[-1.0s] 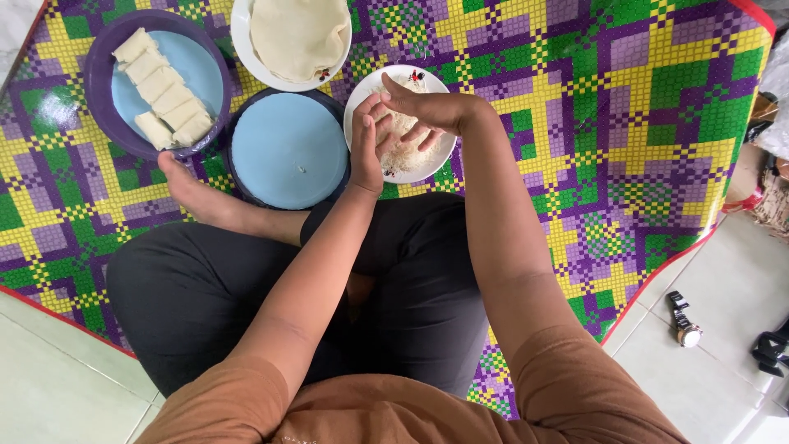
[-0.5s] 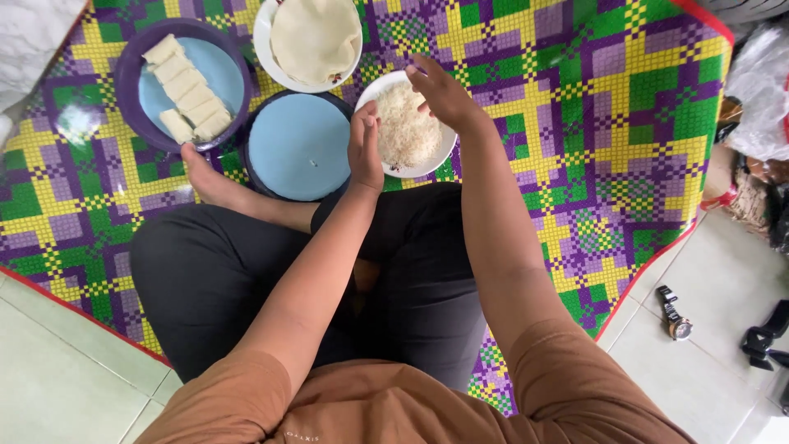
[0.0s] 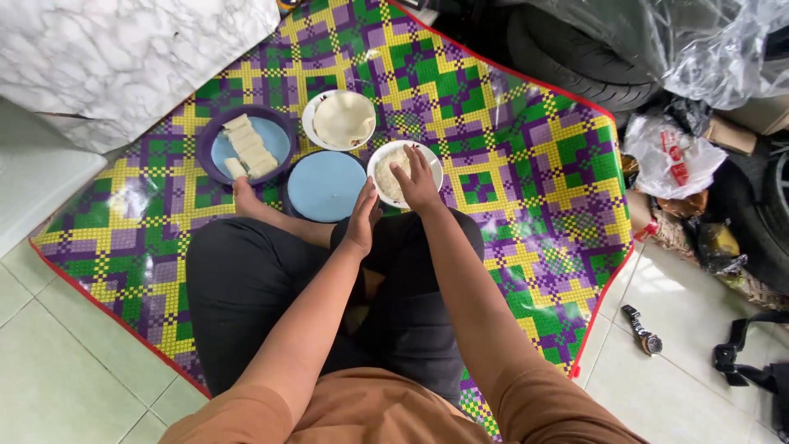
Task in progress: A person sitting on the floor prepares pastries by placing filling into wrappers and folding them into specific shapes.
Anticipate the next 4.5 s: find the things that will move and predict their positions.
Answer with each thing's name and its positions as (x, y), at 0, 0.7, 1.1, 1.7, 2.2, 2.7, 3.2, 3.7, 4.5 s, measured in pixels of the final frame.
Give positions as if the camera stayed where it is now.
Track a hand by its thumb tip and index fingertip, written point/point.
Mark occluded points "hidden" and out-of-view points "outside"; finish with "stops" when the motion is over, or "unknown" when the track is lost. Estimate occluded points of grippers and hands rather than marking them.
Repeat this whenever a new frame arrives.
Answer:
left hand: (375, 188)/(369, 174) (403, 194)/(405, 183) (383, 206)/(398, 206) (352, 191)/(358, 183) (335, 179)/(342, 170) (380, 169)/(364, 143) (378, 156)/(365, 134) (375, 175)/(378, 153) (371, 173)/(376, 149)
right hand: (391, 162)/(405, 146) (405, 191)/(432, 145) (416, 199)/(445, 163) (417, 195)/(442, 167) (379, 159)/(412, 129) (412, 124)/(422, 121) (407, 135)/(410, 129) (394, 164)/(379, 147) (400, 170)/(383, 162)

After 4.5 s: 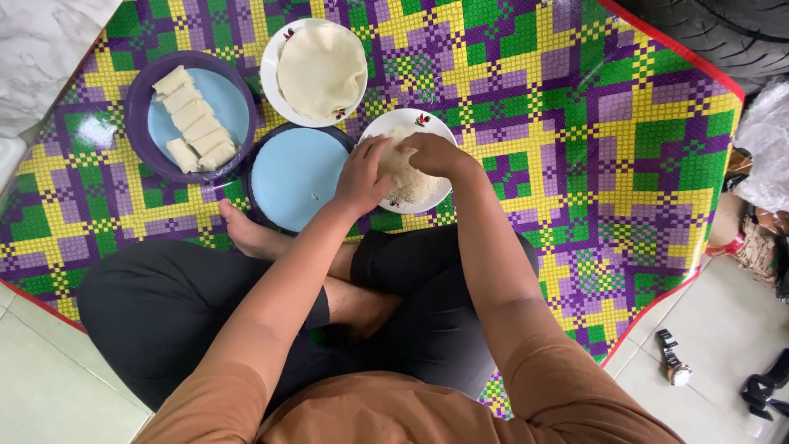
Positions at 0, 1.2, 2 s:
left hand: (385, 172)/(392, 140) (392, 182)/(391, 150) (401, 193)/(397, 149)
right hand: (419, 164)/(400, 148) (417, 162)/(409, 137) (414, 185)/(410, 148)

